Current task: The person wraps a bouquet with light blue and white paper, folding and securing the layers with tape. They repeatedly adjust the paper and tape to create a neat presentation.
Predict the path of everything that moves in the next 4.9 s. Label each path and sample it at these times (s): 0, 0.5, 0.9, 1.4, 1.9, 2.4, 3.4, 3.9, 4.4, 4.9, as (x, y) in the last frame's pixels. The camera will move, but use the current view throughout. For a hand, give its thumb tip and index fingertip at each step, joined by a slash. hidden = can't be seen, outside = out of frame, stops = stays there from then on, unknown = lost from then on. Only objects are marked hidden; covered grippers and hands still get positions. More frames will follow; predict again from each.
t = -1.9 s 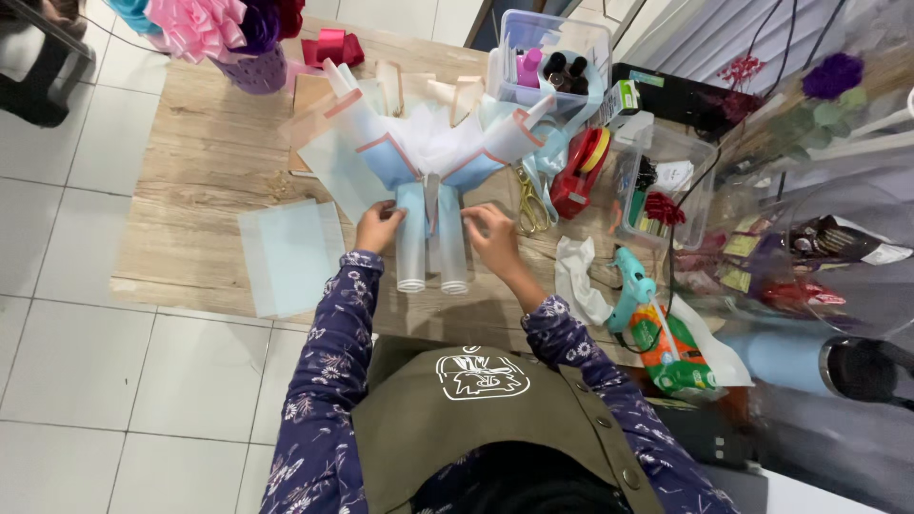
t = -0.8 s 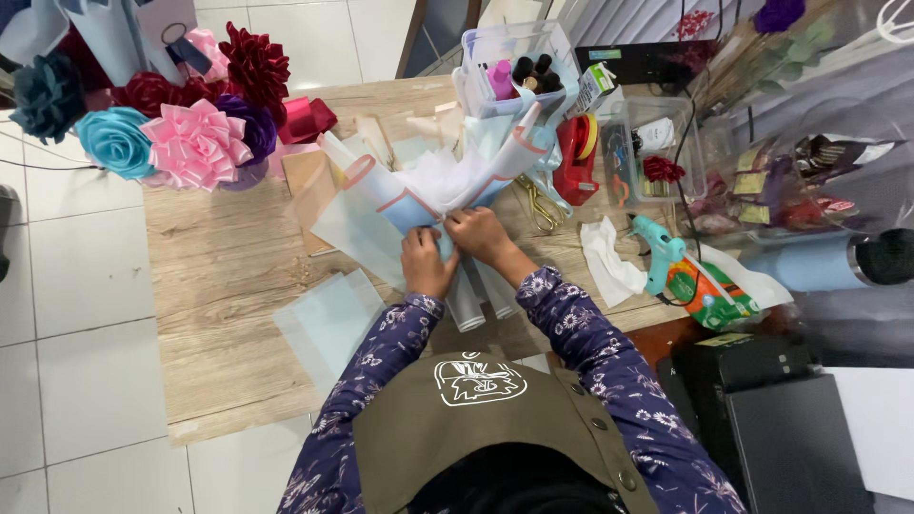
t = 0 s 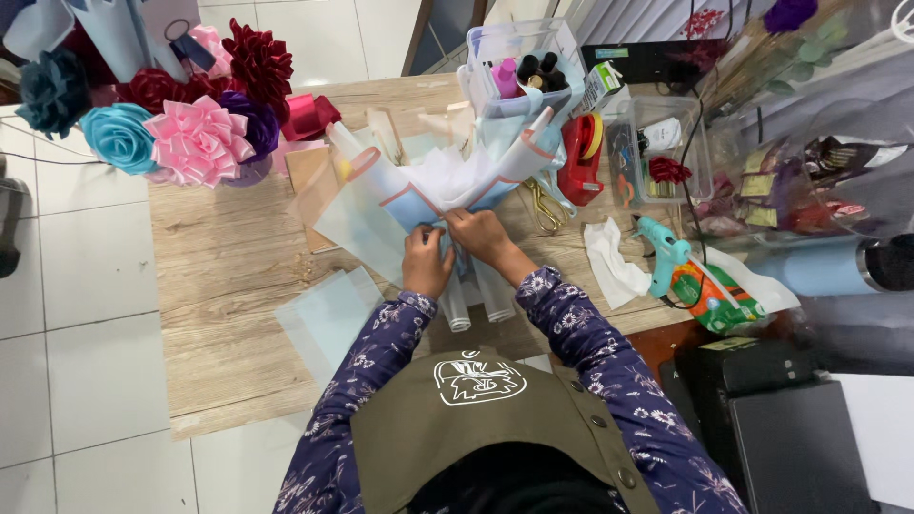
left hand: (449, 251)/(443, 232) (447, 254)/(442, 236) (447, 254)/(444, 235) (448, 253)/(444, 236) (451, 250)/(443, 222) (402, 250)/(409, 239) (465, 237)/(461, 224) (463, 245)/(447, 220) (460, 241)/(445, 221) (463, 237)/(453, 225)
right hand: (454, 226)/(448, 221) (451, 226)/(450, 220) (451, 230)/(447, 224) (454, 234)/(445, 227) (459, 244)/(449, 229) (519, 239)/(508, 234) (468, 231)/(475, 219) (460, 228)/(460, 223) (459, 222)/(461, 222) (467, 220)/(462, 221)

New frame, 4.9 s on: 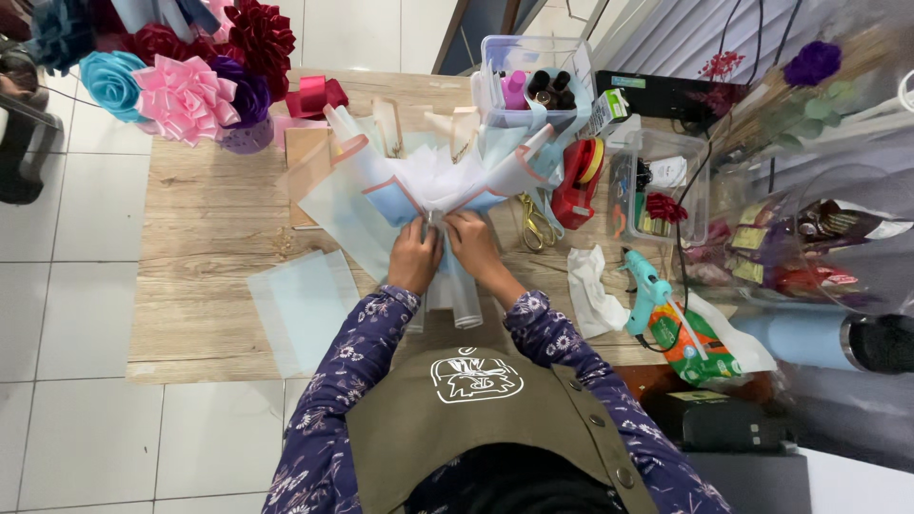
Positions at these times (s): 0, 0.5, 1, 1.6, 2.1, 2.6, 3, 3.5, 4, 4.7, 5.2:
left hand: (441, 239)/(434, 226) (440, 244)/(439, 220) (442, 236)/(443, 222) (437, 236)/(441, 220) (438, 235)/(446, 223) (442, 234)/(447, 221) (445, 240)/(448, 221) (523, 258)/(532, 237) (578, 234)/(582, 208) (568, 230)/(585, 206) (565, 235)/(579, 204)
right hand: (446, 223)/(442, 223) (444, 242)/(455, 229) (448, 243)/(450, 239) (448, 242)/(450, 238) (458, 251)/(461, 225) (459, 252)/(455, 223) (462, 253)/(458, 223) (591, 221)/(589, 214) (588, 198)/(584, 200) (580, 222)/(578, 222) (578, 226)/(577, 226)

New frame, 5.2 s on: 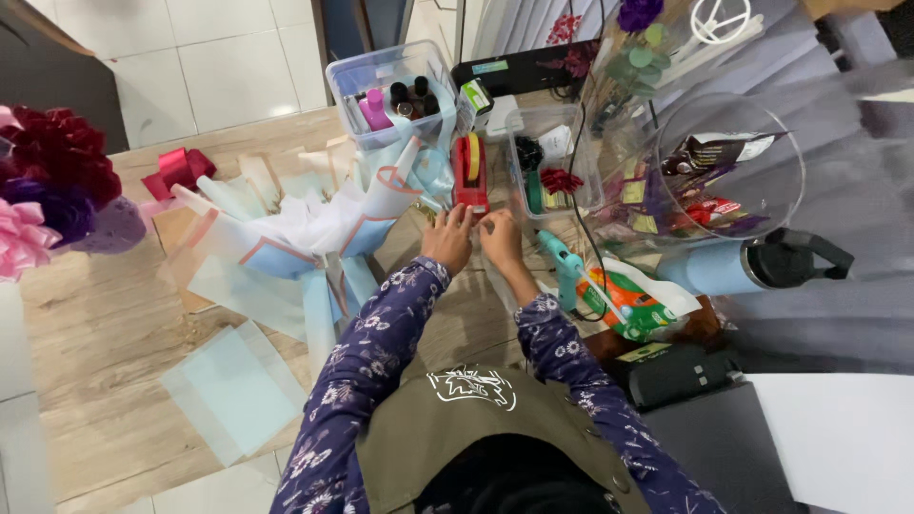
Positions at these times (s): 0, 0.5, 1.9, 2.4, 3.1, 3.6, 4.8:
strip of clear tape: (476, 224) (385, 277) (350, 255) hidden hidden hidden hidden
left hand: (468, 240)/(470, 206) (387, 276)/(381, 277) (346, 261)/(327, 251) (346, 254)/(339, 258) (346, 256)/(342, 257) (334, 256)/(332, 250) (331, 257)/(311, 242)
right hand: (482, 226)/(481, 226) (395, 281)/(392, 276) (359, 255)/(374, 243) (359, 254)/(370, 244) (359, 253)/(369, 246) (362, 250)/(370, 244) (347, 258)/(367, 257)

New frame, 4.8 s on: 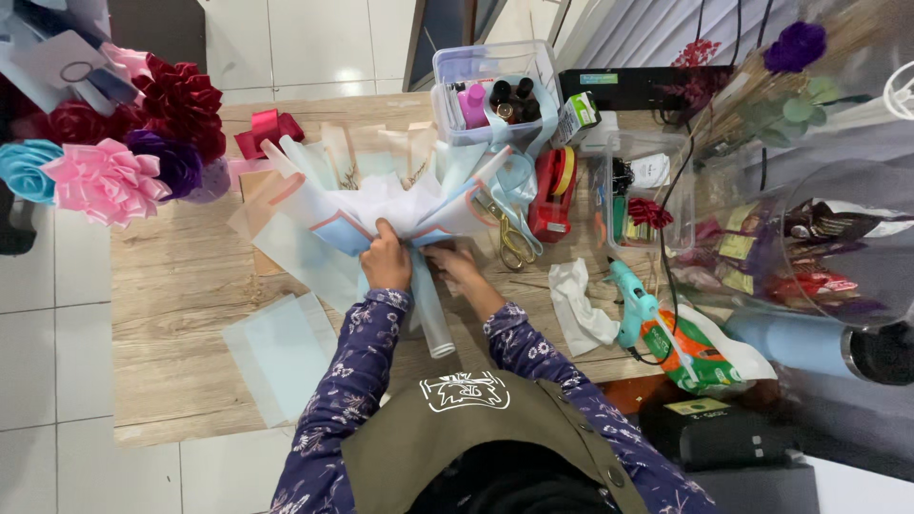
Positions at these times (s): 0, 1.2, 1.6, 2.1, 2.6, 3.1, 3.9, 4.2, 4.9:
blue and white paper bouquet: (393, 226) (392, 248) (389, 231) stops
light blue paper sheet: (277, 358) (277, 358) (277, 358) (273, 360) (252, 367) (319, 301) (327, 304) (330, 320) (334, 342)
left hand: (402, 246)/(386, 228) (367, 297)/(357, 269) (264, 373)/(226, 368) (272, 367)/(248, 366) (201, 355)/(202, 338) (244, 319)/(244, 316) (289, 310)/(267, 287) (315, 324)/(297, 275) (336, 325)/(331, 299)
right hand: (416, 249)/(431, 249) (414, 290)/(420, 262) (301, 321)/(313, 310) (284, 353)/(289, 310) (264, 332)/(266, 305) (361, 265)/(353, 262) (332, 296)/(341, 294) (335, 312)/(336, 301) (333, 309)/(333, 292)

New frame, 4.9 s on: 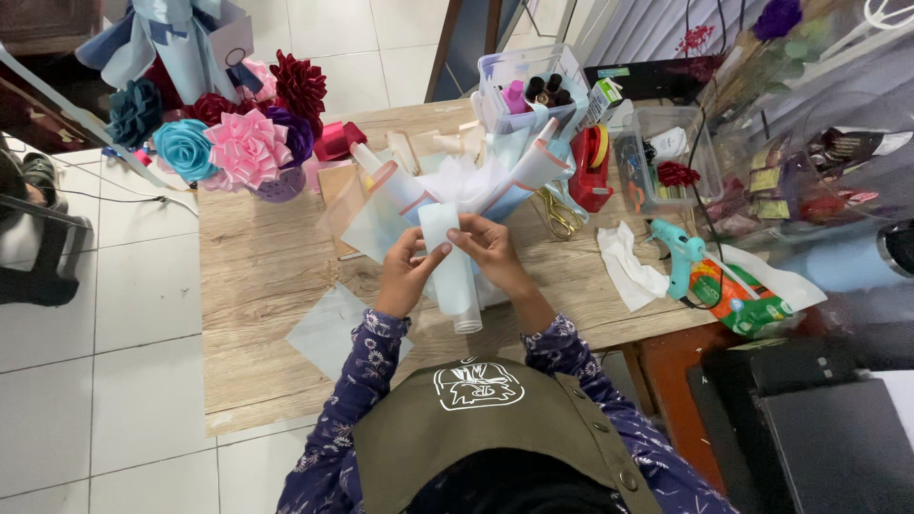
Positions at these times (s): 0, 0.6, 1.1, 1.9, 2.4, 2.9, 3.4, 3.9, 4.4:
light blue paper sheet: (450, 264) (453, 264) (454, 271) (454, 275) (467, 278) (501, 260) (524, 248) (492, 260) (461, 275)
left hand: (453, 246)/(443, 228) (433, 239)/(423, 210) (438, 240)/(427, 225) (437, 229)/(432, 224) (456, 226)/(451, 224) (487, 209)/(473, 199) (511, 206)/(511, 198) (476, 217)/(478, 206) (451, 228)/(445, 232)
right hand: (447, 235)/(444, 223) (452, 237)/(446, 229) (453, 237)/(449, 232) (457, 232)/(456, 226) (475, 226)/(474, 224) (507, 211)/(509, 209) (531, 207)/(529, 191) (500, 210)/(496, 205) (468, 228)/(467, 229)

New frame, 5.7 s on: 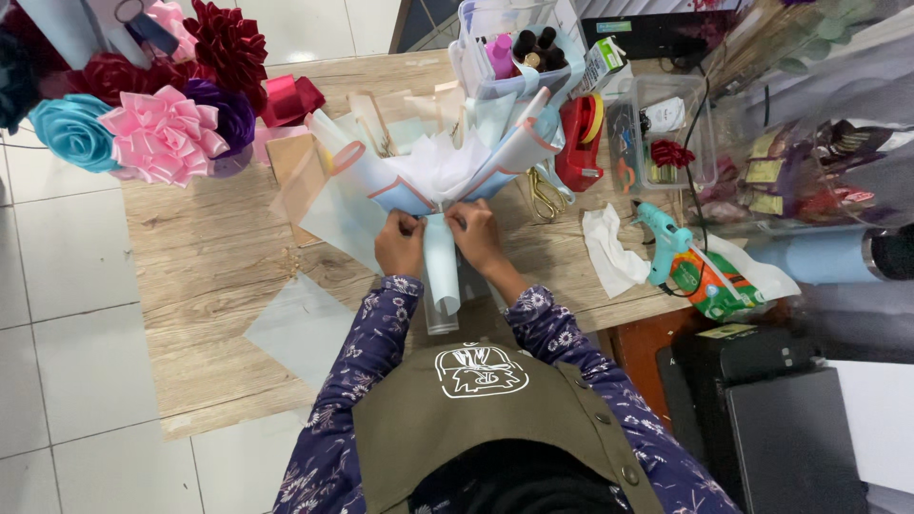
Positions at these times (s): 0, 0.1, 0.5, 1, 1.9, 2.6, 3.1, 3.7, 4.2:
left hand: (425, 223)/(412, 229) (425, 224)/(415, 227) (429, 222)/(422, 223) (430, 236)/(424, 223) (433, 238)/(425, 224) (432, 236)/(428, 225) (453, 244)/(447, 221) (461, 239)/(448, 221) (458, 236)/(447, 221)
right hand: (449, 219)/(447, 217) (448, 221)/(446, 218) (443, 227)/(445, 219) (443, 241)/(446, 220) (447, 241)/(445, 219) (449, 240)/(445, 225) (457, 235)/(449, 221) (587, 174)/(586, 171) (579, 160)/(580, 162)

